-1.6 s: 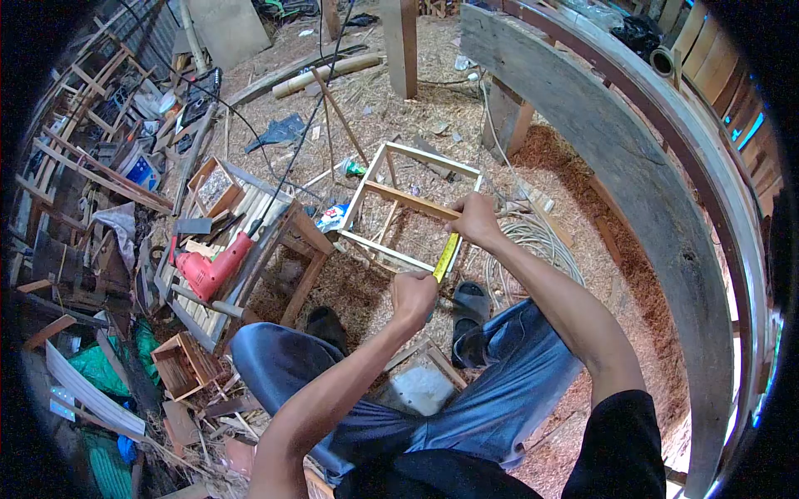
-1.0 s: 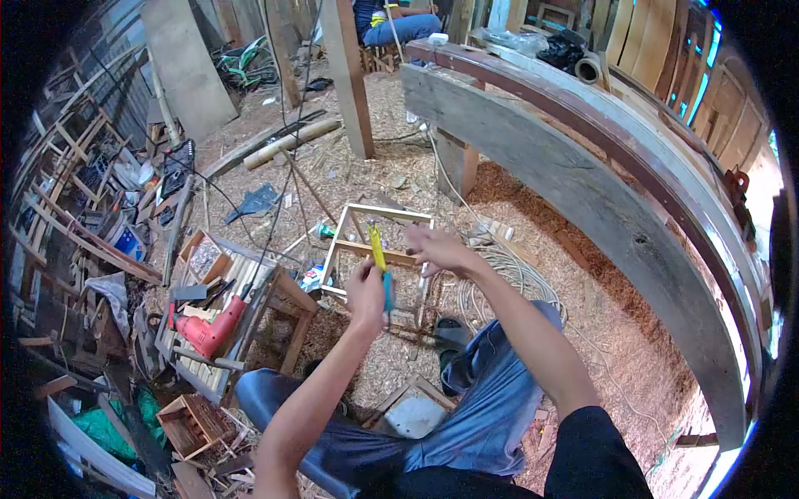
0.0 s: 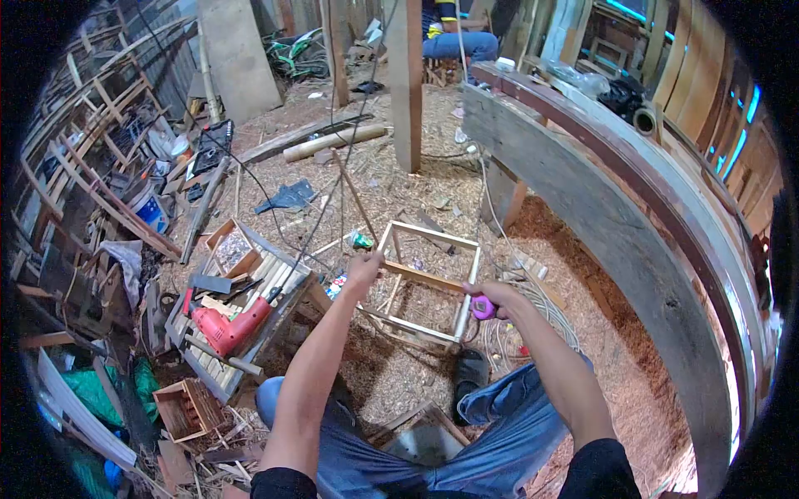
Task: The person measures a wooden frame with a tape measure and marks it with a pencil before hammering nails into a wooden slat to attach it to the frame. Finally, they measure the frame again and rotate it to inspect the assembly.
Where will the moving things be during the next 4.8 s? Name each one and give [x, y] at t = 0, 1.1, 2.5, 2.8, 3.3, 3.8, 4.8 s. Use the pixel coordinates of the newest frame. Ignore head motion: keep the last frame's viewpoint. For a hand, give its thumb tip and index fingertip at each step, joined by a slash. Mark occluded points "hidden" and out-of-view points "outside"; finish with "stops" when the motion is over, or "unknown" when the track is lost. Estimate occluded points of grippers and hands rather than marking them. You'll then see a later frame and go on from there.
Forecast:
wooden box frame with cross slat: [421, 282] [67, 247] [142, 489] outside outside outside outside
blue and pink tape measure: [482, 306] [160, 118] [129, 437] [172, 471] [216, 465] [200, 469] [215, 466]
left hand: [381, 247]/[382, 260] [32, 222]/[48, 226] unknown
right hand: [463, 281]/[466, 291] [101, 101]/[125, 117] [111, 449]/[123, 447] [155, 482]/[166, 478] [200, 481]/[203, 469] [199, 480]/[189, 473] [211, 478]/[199, 463]

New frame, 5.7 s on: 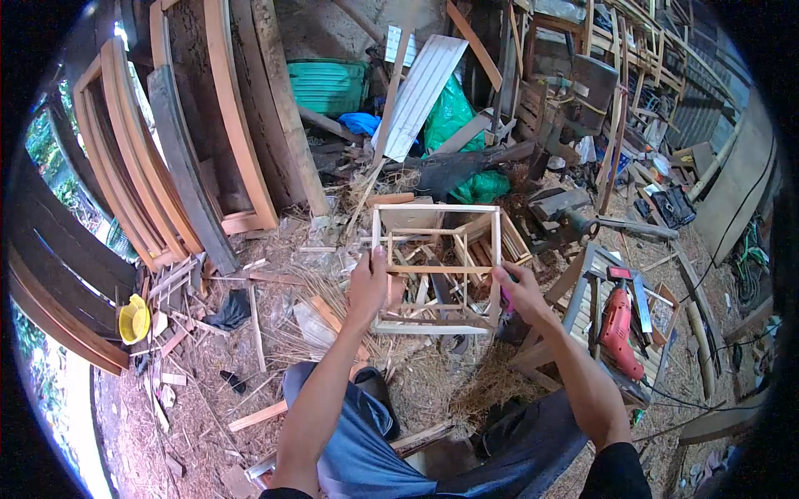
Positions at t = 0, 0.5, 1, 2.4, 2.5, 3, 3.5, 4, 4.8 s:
wooden box frame with cross slat: [436, 269] [438, 262] [415, 284] [392, 285] stops
blue and pink tape measure: [507, 294] [507, 292] [479, 301] [577, 326] [583, 325] stops
black pencil: hidden hidden hidden hidden hidden hidden [649, 345] [668, 343] [471, 288]
left hand: [378, 246]/[380, 258] [385, 242]/[381, 254] [377, 260]/[373, 264] [489, 285]/[488, 265] [553, 297]/[554, 281] [663, 318]/[666, 316] [655, 328]/[659, 321] [655, 342]/[665, 335] [336, 248]/[338, 252]
right hand: [494, 265]/[487, 273] [499, 258]/[493, 262] [460, 295]/[466, 288] [578, 317]/[600, 297] [584, 314]/[600, 299] [669, 329]/[668, 326] [657, 343]/[661, 339] [678, 348]/[676, 349] [460, 276]/[462, 275]

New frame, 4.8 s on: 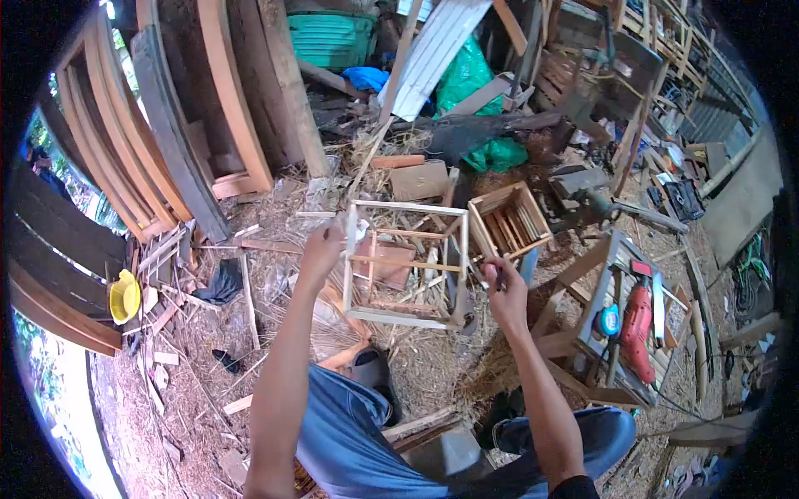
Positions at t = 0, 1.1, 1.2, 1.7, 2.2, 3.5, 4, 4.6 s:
blue and pink tape measure: [608, 321] [608, 321] [601, 319] [601, 325] [465, 349] [463, 390] [462, 381] [460, 377]
black pencil: [498, 277] [622, 293] [630, 294] [623, 305] [483, 317] [485, 298] [485, 299] [486, 305]
left hand: [340, 223]/[342, 226] [492, 249]/[483, 226] [580, 288]/[575, 278] [601, 321]/[605, 305] [462, 349]/[457, 318] [460, 357]/[457, 364] [456, 350]/[454, 357] [456, 347]/[454, 354]
right hand: [488, 263]/[488, 261] [593, 294]/[590, 296] [618, 300]/[613, 303] [615, 312]/[615, 321] [467, 329]/[474, 330] [464, 308]/[471, 307] [468, 311]/[474, 307] [469, 317]/[475, 313]

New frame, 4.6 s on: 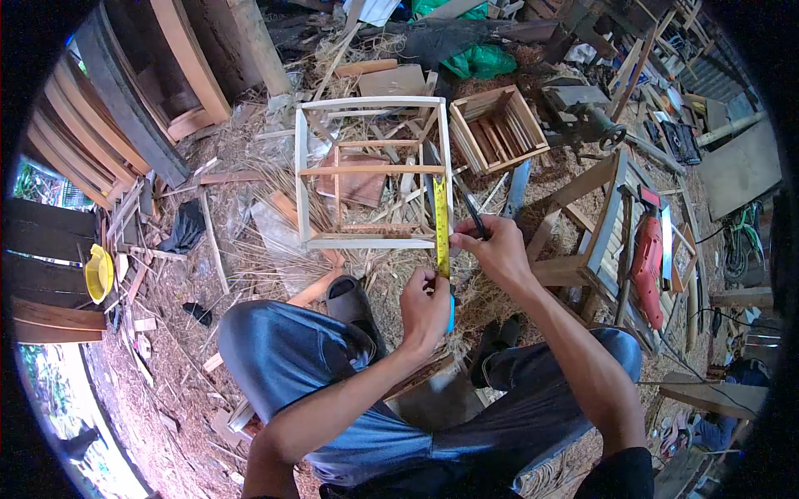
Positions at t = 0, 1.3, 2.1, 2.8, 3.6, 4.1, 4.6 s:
blue and pink tape measure: [448, 311] [448, 300] [443, 290] [439, 272] [446, 277] stops
left hand: [443, 274]/[440, 283] [444, 262]/[442, 262] [434, 258]/[432, 265] [435, 251]/[429, 260] [439, 252]/[437, 256] stops

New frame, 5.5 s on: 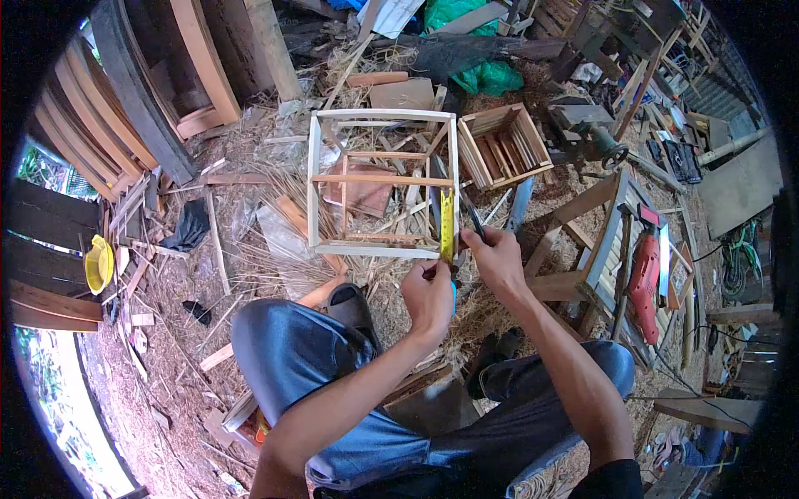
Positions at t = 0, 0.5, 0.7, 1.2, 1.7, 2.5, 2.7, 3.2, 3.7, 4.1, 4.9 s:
blue and pink tape measure: [451, 291] [451, 291] [451, 290] [451, 287] [450, 286] [367, 287] [349, 283] [333, 274] [330, 270] [330, 268] [431, 285]
left hand: [443, 257]/[445, 260] [442, 257]/[444, 261] [443, 256]/[443, 259] [442, 257]/[443, 263] [443, 256]/[442, 259] [355, 266]/[356, 268] [335, 262]/[337, 263] [322, 255]/[323, 256] [318, 253]/[321, 254] [317, 252]/[322, 254] [425, 263]/[423, 264]
right hand: [466, 227]/[471, 238] [469, 230]/[471, 238] [466, 233]/[469, 240] [466, 234]/[470, 238] [462, 238]/[468, 239] [458, 237]/[465, 238] [460, 235]/[466, 233] [457, 235]/[464, 236] [457, 236]/[465, 238] stops

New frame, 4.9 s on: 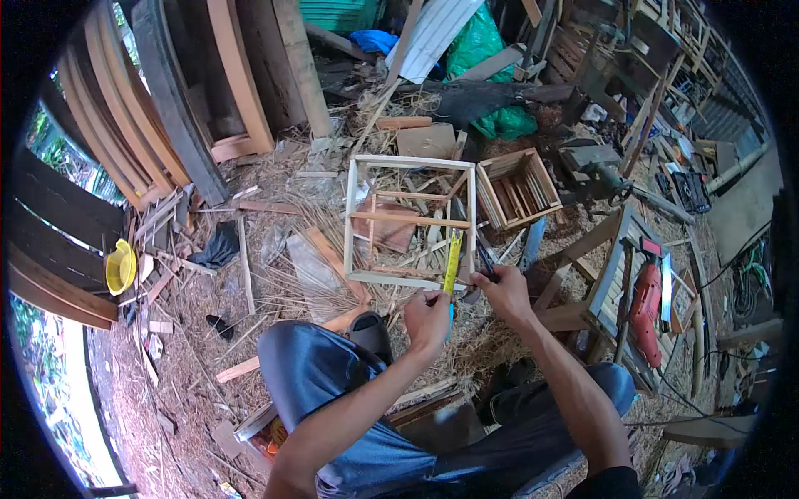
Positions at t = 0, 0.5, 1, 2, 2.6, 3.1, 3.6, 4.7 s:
wooden box frame with cross slat: [411, 222] [413, 221] [413, 221] [413, 221] [412, 221] [411, 222] [413, 222] [469, 260]
blue and pink tape measure: [449, 311] [457, 316] [466, 319] [464, 320] [465, 318] [459, 317] [334, 195] [375, 311]
black pencil: [487, 263] [492, 267] [491, 269] [491, 268] [490, 270] [492, 266] [492, 291] [551, 217]
left hand: [445, 291]/[443, 292] [456, 287]/[453, 289] [463, 287]/[462, 291] [458, 286]/[457, 291] [461, 286]/[461, 289] [456, 290]/[458, 292] [344, 166]/[347, 166] [399, 279]/[400, 280]
right hand: [475, 273]/[482, 276] [481, 270]/[486, 276] [479, 276]/[483, 277] [480, 274]/[484, 277] [480, 277]/[482, 277] [482, 273]/[484, 275] [469, 274]/[476, 278] [538, 215]/[545, 202]

